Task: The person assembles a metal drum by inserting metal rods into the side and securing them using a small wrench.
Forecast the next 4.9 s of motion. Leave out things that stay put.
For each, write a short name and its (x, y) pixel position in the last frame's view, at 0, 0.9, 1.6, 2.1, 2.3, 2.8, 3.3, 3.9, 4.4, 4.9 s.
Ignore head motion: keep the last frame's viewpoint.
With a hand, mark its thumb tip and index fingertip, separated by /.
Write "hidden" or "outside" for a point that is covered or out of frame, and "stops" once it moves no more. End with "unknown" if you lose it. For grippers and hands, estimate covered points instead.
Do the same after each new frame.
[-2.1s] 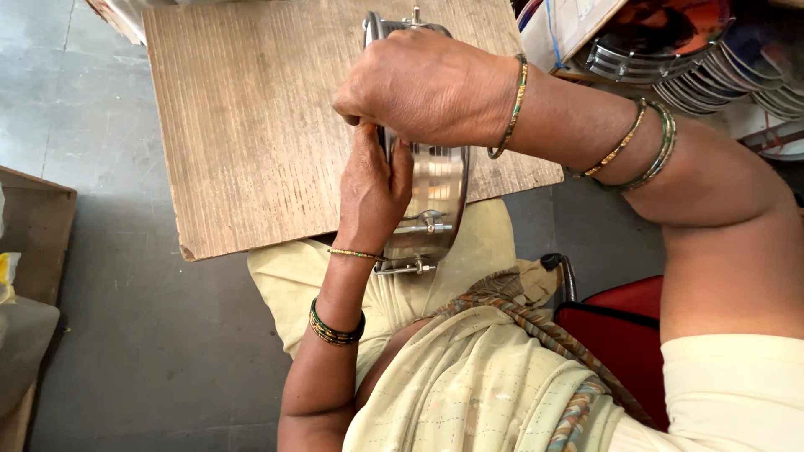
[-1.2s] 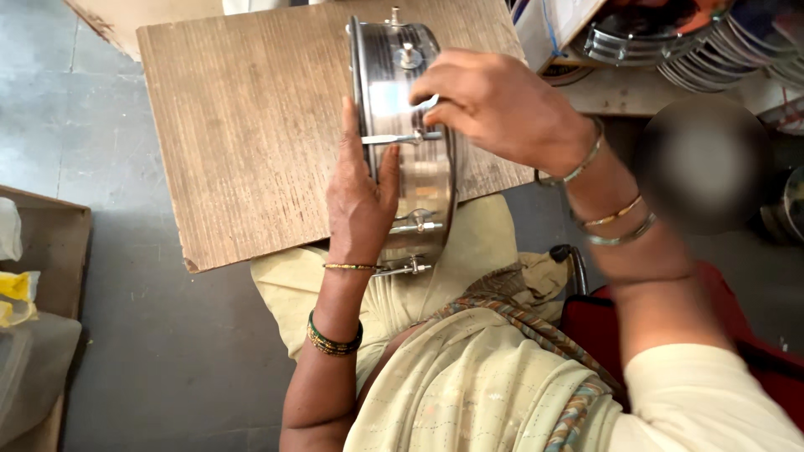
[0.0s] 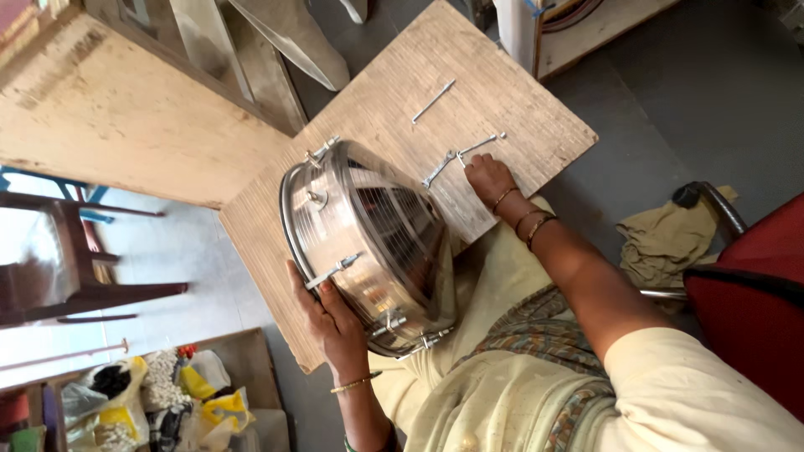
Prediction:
steel drum: (364, 249) (351, 251) (357, 259) (370, 265) (371, 268) (370, 271) (368, 270) stops
hooked metal rod: (333, 270) (337, 254) (351, 255) (366, 256) stops
left hand: (320, 283)/(285, 263) (325, 274)/(294, 249) (349, 284)/(333, 245) (357, 270)/(348, 250) (356, 272)/(345, 253) stops
right hand: (478, 176)/(475, 175) (409, 200)/(402, 191) (373, 248)/(367, 234) (378, 251)/(374, 239) (380, 249)/(374, 234) (377, 251)/(375, 238) (373, 263)/(378, 240) stops

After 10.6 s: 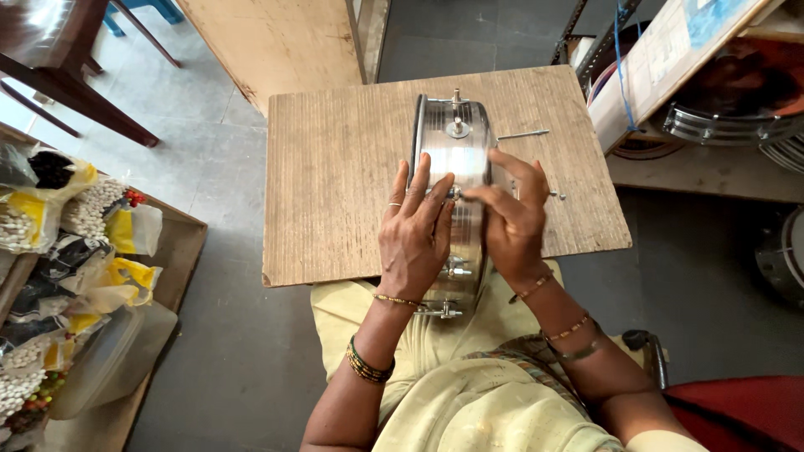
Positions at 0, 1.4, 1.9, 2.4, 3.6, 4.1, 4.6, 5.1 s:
left hand: (449, 203)/(450, 176) (449, 205)/(450, 176) (449, 207)/(450, 178) (449, 207)/(451, 178) (451, 208)/(450, 176) (446, 207)/(423, 161) (431, 194)/(400, 151) (430, 197)/(396, 158)
right hand: (493, 191)/(467, 192) (468, 190)/(468, 182) (466, 196)/(474, 182) (464, 197)/(469, 188) (467, 197)/(468, 185) (462, 198)/(464, 185) stops

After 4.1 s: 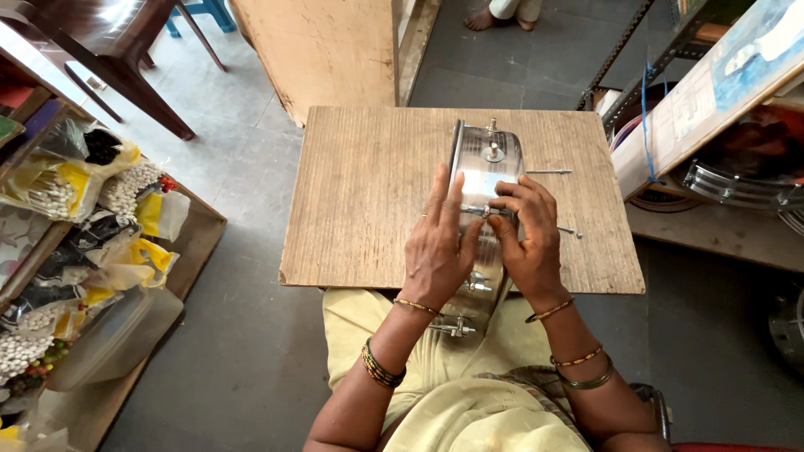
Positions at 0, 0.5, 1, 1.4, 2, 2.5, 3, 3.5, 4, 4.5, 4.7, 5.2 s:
hooked metal rod: (479, 210) (477, 205) (471, 206) (466, 207) (467, 208) (465, 199) (471, 205) (470, 207) (465, 202) (479, 208) (481, 208) (474, 212)
left hand: (475, 222)/(460, 176) (461, 209)/(438, 165) (459, 212)/(432, 172) (458, 212)/(436, 176) (458, 213)/(439, 179) (455, 205)/(437, 173) (463, 210)/(444, 176) (461, 211)/(442, 179) (458, 204)/(438, 171) (475, 156)/(432, 116) (475, 148)/(442, 130) (469, 151)/(456, 157)

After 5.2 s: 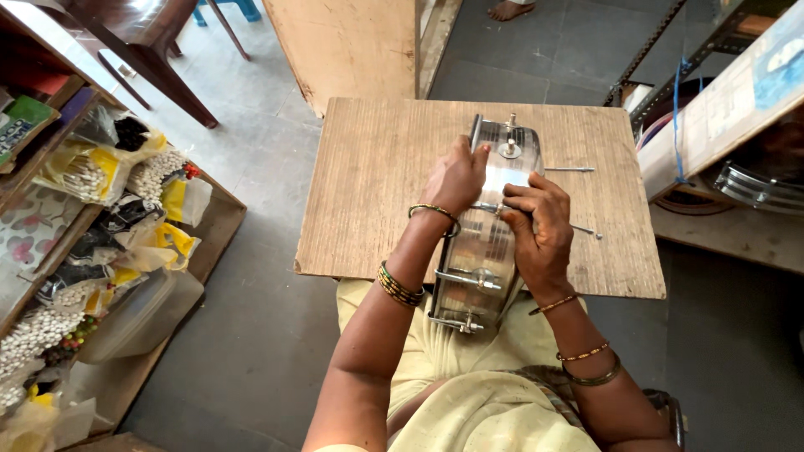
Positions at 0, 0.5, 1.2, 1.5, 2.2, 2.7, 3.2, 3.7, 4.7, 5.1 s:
steel drum: (490, 226) (479, 233) (410, 239) (422, 238) (460, 227) (466, 187) (469, 191) (480, 211) (473, 215) (472, 216)
hooked metal rod: (487, 208) (461, 265) (363, 272) (381, 284) (428, 303) (446, 265) (444, 274) (458, 278) (468, 276) (468, 278)
hooked metal rod: (560, 226) (560, 226) (560, 226) (560, 226) (560, 226) (560, 226) (560, 226) (562, 225) (549, 258) (563, 152)
left hand: (484, 147)/(471, 152) (449, 197)/(442, 175) (336, 220)/(335, 208) (355, 230)/(358, 213) (419, 227)/(409, 192) (422, 189)/(407, 159) (422, 196)/(406, 165) (435, 204)/(421, 168) (449, 207)/(427, 171) (449, 206)/(431, 173)
right hand: (502, 210)/(506, 203) (539, 212)/(538, 199) (496, 227)/(483, 237) (503, 218)/(471, 223) (505, 210)/(486, 207) (571, 246)/(569, 240) (590, 237)/(594, 231) (546, 237)/(551, 231) (549, 236)/(548, 238) (564, 167)/(565, 158)

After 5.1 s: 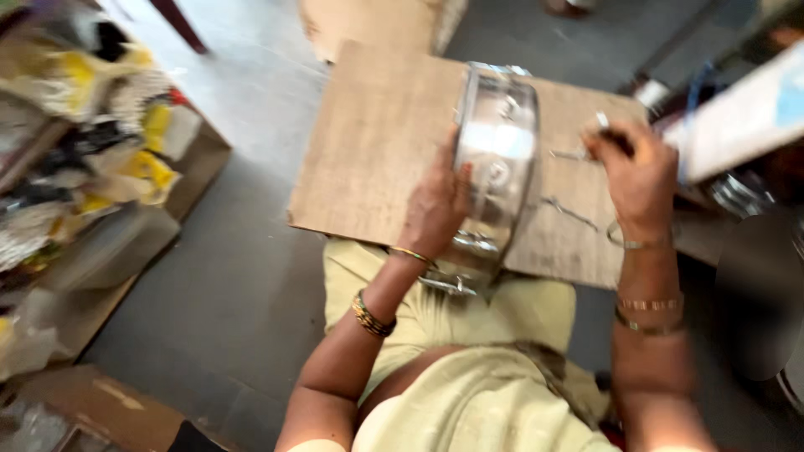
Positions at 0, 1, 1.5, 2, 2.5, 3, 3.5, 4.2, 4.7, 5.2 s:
steel drum: (490, 178) (467, 176) (467, 174) (481, 179) (483, 184) (479, 164) (502, 157) (506, 173) (494, 173) (485, 175)
hooked metal rod: (475, 242) (457, 236) (459, 235) (471, 242) (468, 242) (463, 239) (470, 240) stops
hooked metal rod: (601, 123) (447, 148) (450, 151) (474, 163) (480, 167) (485, 164) (485, 161) (486, 171) (482, 166) (494, 168)
left hand: (467, 164)/(453, 123) (464, 165)/(418, 112) (464, 166)/(432, 122) (466, 172)/(436, 151) (473, 175)/(435, 148) (475, 177)/(428, 117) (474, 164)/(436, 114) (477, 172)/(442, 122) (466, 170)/(437, 119) (474, 173)/(435, 123)
right hand: (593, 141)/(596, 131) (453, 145)/(450, 132) (462, 153)/(469, 146) (508, 180)/(514, 161) (504, 179)/(511, 164) (510, 178)/(518, 161) (583, 239)/(595, 231) (596, 232)/(602, 233) (579, 217)/(580, 210) (520, 175)/(523, 161)

